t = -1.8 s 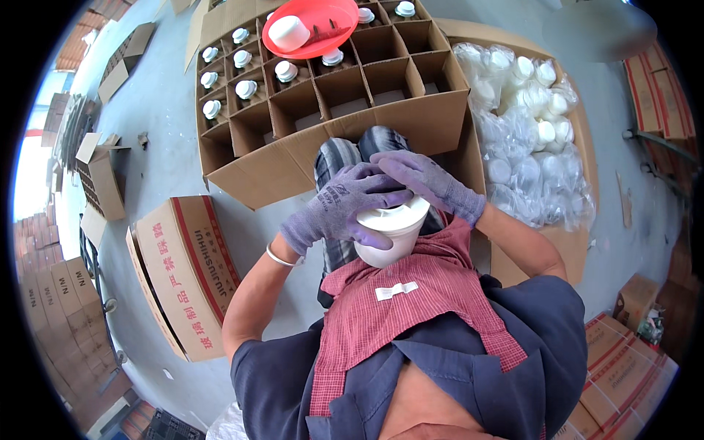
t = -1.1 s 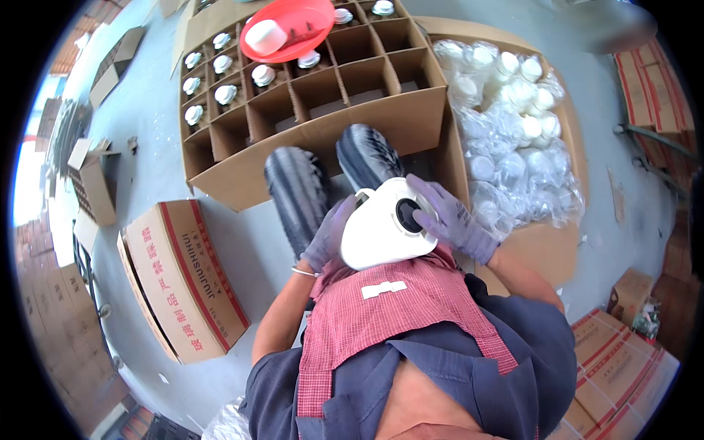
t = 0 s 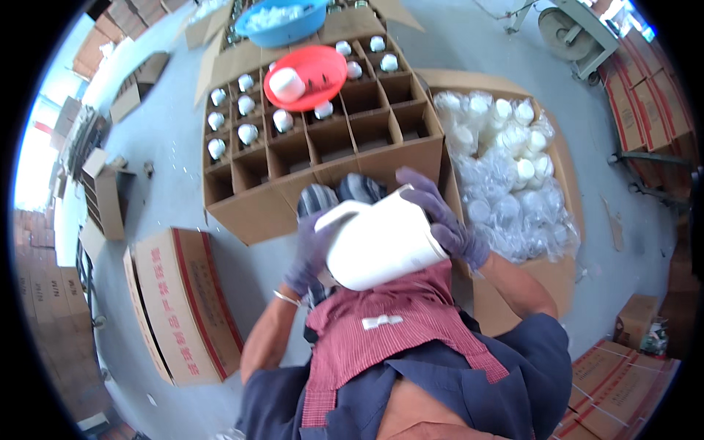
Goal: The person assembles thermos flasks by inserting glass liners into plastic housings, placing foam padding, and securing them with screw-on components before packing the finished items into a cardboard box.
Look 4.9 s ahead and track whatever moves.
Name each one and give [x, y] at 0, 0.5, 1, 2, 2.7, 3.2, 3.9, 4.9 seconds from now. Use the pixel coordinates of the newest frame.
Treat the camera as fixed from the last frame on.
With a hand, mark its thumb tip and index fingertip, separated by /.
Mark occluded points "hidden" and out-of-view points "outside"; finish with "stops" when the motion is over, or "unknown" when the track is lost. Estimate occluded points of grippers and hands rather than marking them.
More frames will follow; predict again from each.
white thermos flask with handle: [385, 240] [366, 245] [381, 228] [363, 241] [349, 217] [311, 211] [300, 224] [290, 141]
white thermos base with black plug: [427, 219] [397, 212] [415, 199] [397, 213] [380, 184] [324, 171] [307, 190] [252, 96]
white thermos cup cap: [286, 84] [286, 84] [286, 84] [286, 84] [286, 84] [286, 84] [292, 84] [342, 204]
left hand: [343, 219]/[353, 215] [342, 223]/[349, 210] [331, 219]/[334, 210] [321, 210]/[337, 212] [297, 195]/[311, 191] [266, 202]/[282, 199] [252, 224]/[262, 222] [299, 192]/[287, 173]
right hand: [433, 218]/[405, 187] [401, 281]/[354, 189] [403, 190]/[376, 165] [405, 279]/[354, 184] [375, 219]/[339, 147] [324, 177]/[300, 138] [287, 93]/[273, 68] [362, 167]/[318, 181]

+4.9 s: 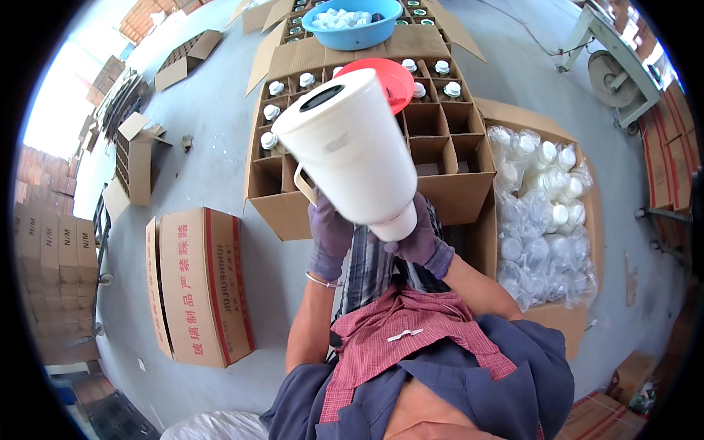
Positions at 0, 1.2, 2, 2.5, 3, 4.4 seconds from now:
white thermos flask with handle: [352, 152] [351, 252] [340, 238] [402, 270] [411, 271] [411, 271]
white thermos base with black plug: [322, 99] [375, 230] [379, 243] hidden hidden hidden
white thermos cup cap: [394, 223] hidden hidden [398, 210] [417, 214] [417, 214]
red pronged wrench: hidden [411, 225] [430, 239] [387, 101] stops
clear plastic bag: hidden hidden hidden [561, 188] [556, 206] [432, 141]
left hand: [355, 204]/[346, 184] [341, 239]/[339, 227] [300, 206]/[302, 204] [394, 263]/[370, 213] [357, 176]/[362, 174] [382, 172]/[389, 171]
right hand: [420, 192]/[375, 197] [406, 214]/[396, 215] [423, 236]/[423, 228] [394, 120]/[393, 110] [542, 188]/[555, 194] [473, 172]/[478, 153]

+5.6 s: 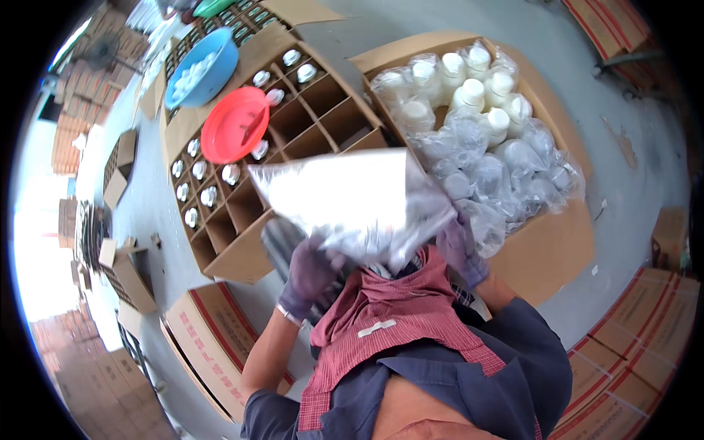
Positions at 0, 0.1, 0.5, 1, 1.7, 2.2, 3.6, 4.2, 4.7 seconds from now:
white thermos flask with handle: [352, 194] [389, 126] [437, 89] [441, 109] stops
white thermos cup cap: [284, 187] [318, 119] [426, 74] [451, 98] stops
clear plastic bag: [363, 207] [390, 137] [437, 86] [440, 111] stops
white thermos flask with handle: [492, 129] [492, 129] [492, 129] [492, 128] [500, 143] [388, 135] [319, 295] [323, 293] [331, 293]
white thermos cup cap: [497, 120] [497, 120] [497, 120] hidden hidden [455, 182] [217, 128] stops
white thermos base with black plug: hidden hidden hidden hidden hidden [333, 107] [301, 282] [302, 270] [315, 272]
left hand: [313, 237]/[333, 233] [350, 173]/[377, 167] [435, 117]/[433, 113] [446, 145]/[451, 141] [416, 179]/[423, 156] [344, 141]/[314, 106] [279, 273]/[294, 267] [297, 282]/[295, 268] [331, 297]/[303, 269]
right hand: [440, 215]/[430, 188] [452, 169]/[454, 146] [466, 154]/[475, 134] [491, 106]/[495, 107] [493, 123]/[503, 120] [459, 130]/[448, 123] [328, 249]/[320, 243] [324, 267]/[308, 230] [320, 241]/[309, 226]

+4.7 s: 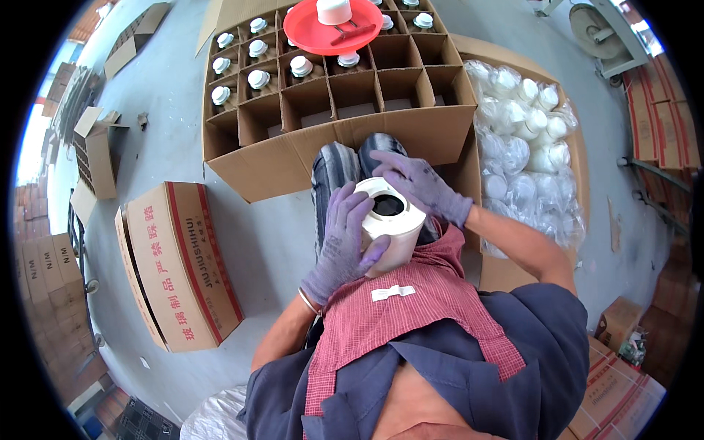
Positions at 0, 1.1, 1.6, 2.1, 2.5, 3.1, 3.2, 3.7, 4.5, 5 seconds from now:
white thermos flask with handle: [388, 234] [381, 231] [378, 232] [376, 235] [373, 232] [367, 228] [372, 225] [373, 220] [373, 220] [365, 227]
white thermos base with black plug: [387, 206] [382, 195] [377, 195] [377, 207] [375, 198] [364, 196] [372, 192] [379, 195] [332, 118] [415, 78]
left hand: [385, 239]/[372, 197] [351, 207]/[350, 182] [323, 178]/[340, 159] [306, 200]/[332, 196] [334, 180]/[351, 168] [337, 188]/[357, 182] [343, 197]/[356, 183] [327, 222]/[322, 173] [337, 139]/[335, 110] [382, 177]/[392, 153]
right hand: [387, 176]/[376, 156] [370, 152]/[363, 140] [399, 204]/[387, 163] [433, 180]/[429, 144] [399, 223]/[384, 183] [382, 249]/[371, 183] [388, 212]/[381, 159] [427, 188]/[422, 156] [347, 149]/[348, 101] [409, 79]/[426, 67]

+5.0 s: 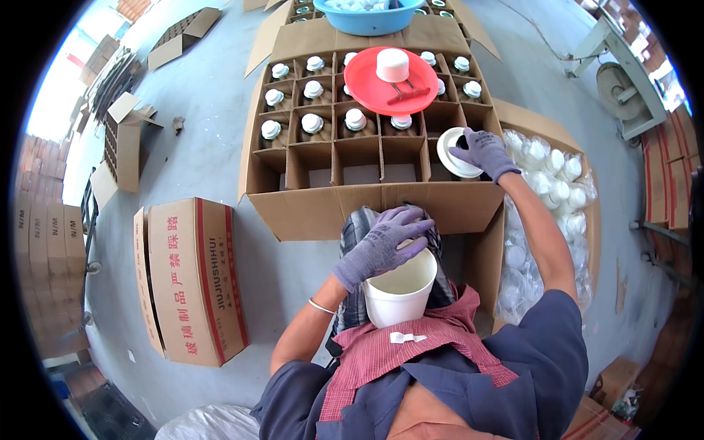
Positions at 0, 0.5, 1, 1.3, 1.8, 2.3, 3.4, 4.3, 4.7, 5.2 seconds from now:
white thermos flask with handle: [398, 289] [405, 285] [405, 285] [405, 285] [364, 293] [364, 295] [401, 289] [423, 291] stops
white thermos base with black plug: [460, 152] [468, 143] [468, 143] [468, 143] [468, 143] [468, 143] [468, 143] [424, 148] [453, 181] [425, 252]
silvered glass liner: [312, 128] [310, 126] [340, 158] [390, 201] [385, 249] [379, 288] [429, 269] [432, 280] [432, 280] hidden
left hand: [422, 247]/[434, 226] [392, 215]/[397, 201] [291, 174]/[326, 148] [359, 184]/[353, 149] [342, 301]/[336, 278] [360, 298]/[359, 272] [362, 269]/[374, 262] [408, 194]/[403, 177] [460, 232]/[484, 200] [415, 287]/[434, 260]
right hand: [452, 150]/[468, 139] [310, 140]/[305, 122] [365, 172]/[379, 134] [438, 251]/[444, 210] [413, 334]/[416, 276] [414, 331]/[389, 272] [428, 320]/[432, 247] [435, 163]/[431, 131] [453, 193]/[434, 167] [444, 227]/[427, 214]

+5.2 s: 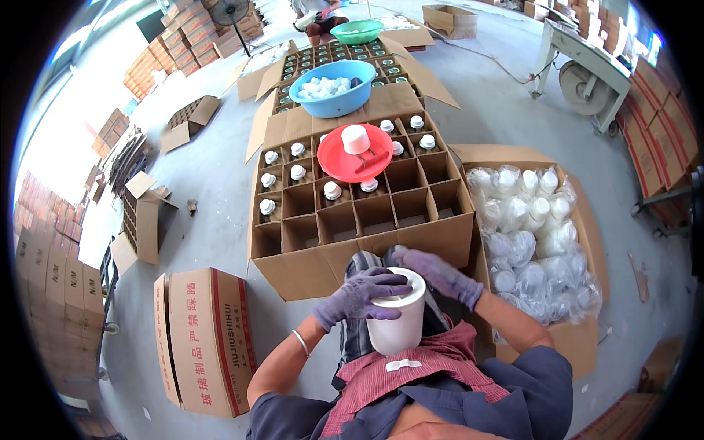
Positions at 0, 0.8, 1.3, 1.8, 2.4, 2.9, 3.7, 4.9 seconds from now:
white thermos flask with handle: [395, 317] [423, 332] [405, 341] [397, 311] [384, 333] [369, 280] [372, 337] [385, 324]
white thermos base with black plug: [396, 286] [462, 323] [439, 321] [429, 278] [405, 308] [395, 243] [384, 319] [403, 303]
left hand: [392, 318]/[405, 291] [396, 316]/[391, 311] [385, 332]/[397, 331] [366, 311]/[375, 299] [373, 308]/[387, 302] [333, 279]/[341, 269] [372, 307]/[373, 281] [372, 291]/[378, 277]
right hand: [407, 261]/[396, 256] [459, 309]/[449, 293] [444, 334]/[417, 295] [412, 276]/[396, 247] [410, 329]/[377, 293] [409, 251]/[388, 211] [406, 371]/[354, 345] [389, 317]/[364, 293]

